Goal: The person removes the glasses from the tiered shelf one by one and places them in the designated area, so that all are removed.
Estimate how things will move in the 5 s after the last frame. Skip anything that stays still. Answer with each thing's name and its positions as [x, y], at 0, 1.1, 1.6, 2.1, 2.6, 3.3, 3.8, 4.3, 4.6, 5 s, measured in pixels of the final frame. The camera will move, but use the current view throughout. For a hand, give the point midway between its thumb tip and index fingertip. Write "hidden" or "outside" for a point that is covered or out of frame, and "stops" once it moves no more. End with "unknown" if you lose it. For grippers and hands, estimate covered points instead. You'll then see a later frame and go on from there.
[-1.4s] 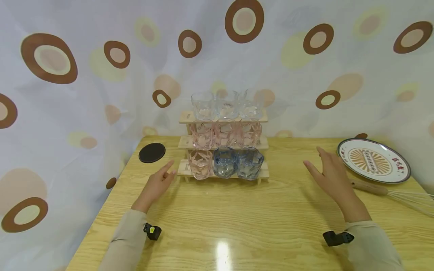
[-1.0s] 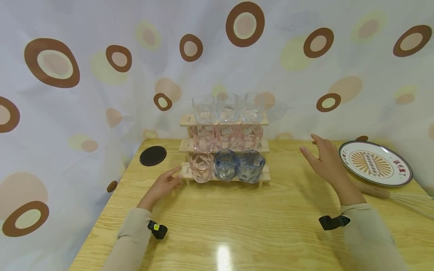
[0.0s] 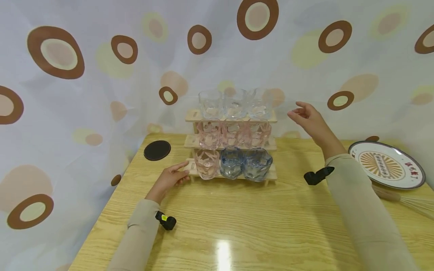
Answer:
clear faceted glass: [260, 105] [263, 104] [263, 103] [268, 102] [282, 101] [294, 115] [289, 129] [287, 138] stops
right hand: [295, 108] [265, 95] [264, 95] [272, 94] [288, 94] [297, 108] [293, 121] [291, 130] stops

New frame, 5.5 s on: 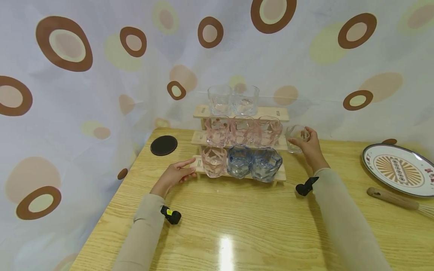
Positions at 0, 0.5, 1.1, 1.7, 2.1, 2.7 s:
right hand: [300, 132] [304, 131] [314, 119] [305, 102] [285, 97] [262, 94]

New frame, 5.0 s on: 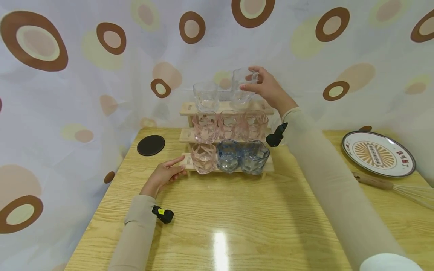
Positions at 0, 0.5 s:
clear faceted glass: [244, 87] [270, 78]
right hand: [248, 78] [273, 72]

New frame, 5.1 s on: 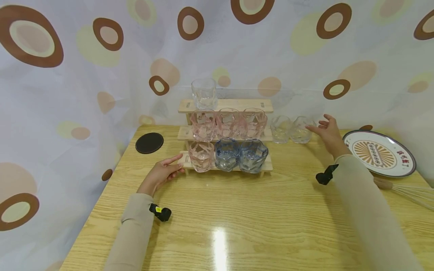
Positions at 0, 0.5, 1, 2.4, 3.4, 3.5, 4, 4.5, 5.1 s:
right hand: [317, 119] [326, 106] [312, 95] [241, 88] [215, 88] [214, 87] [210, 87] stops

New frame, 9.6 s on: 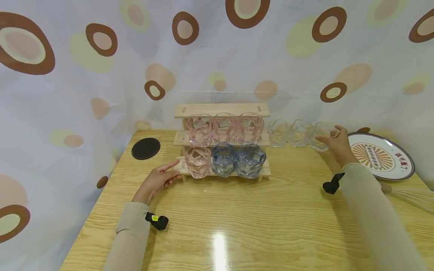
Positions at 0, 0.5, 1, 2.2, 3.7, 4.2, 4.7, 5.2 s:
right hand: [327, 129] [328, 129] [334, 129] [309, 127] [259, 124] [257, 123] stops

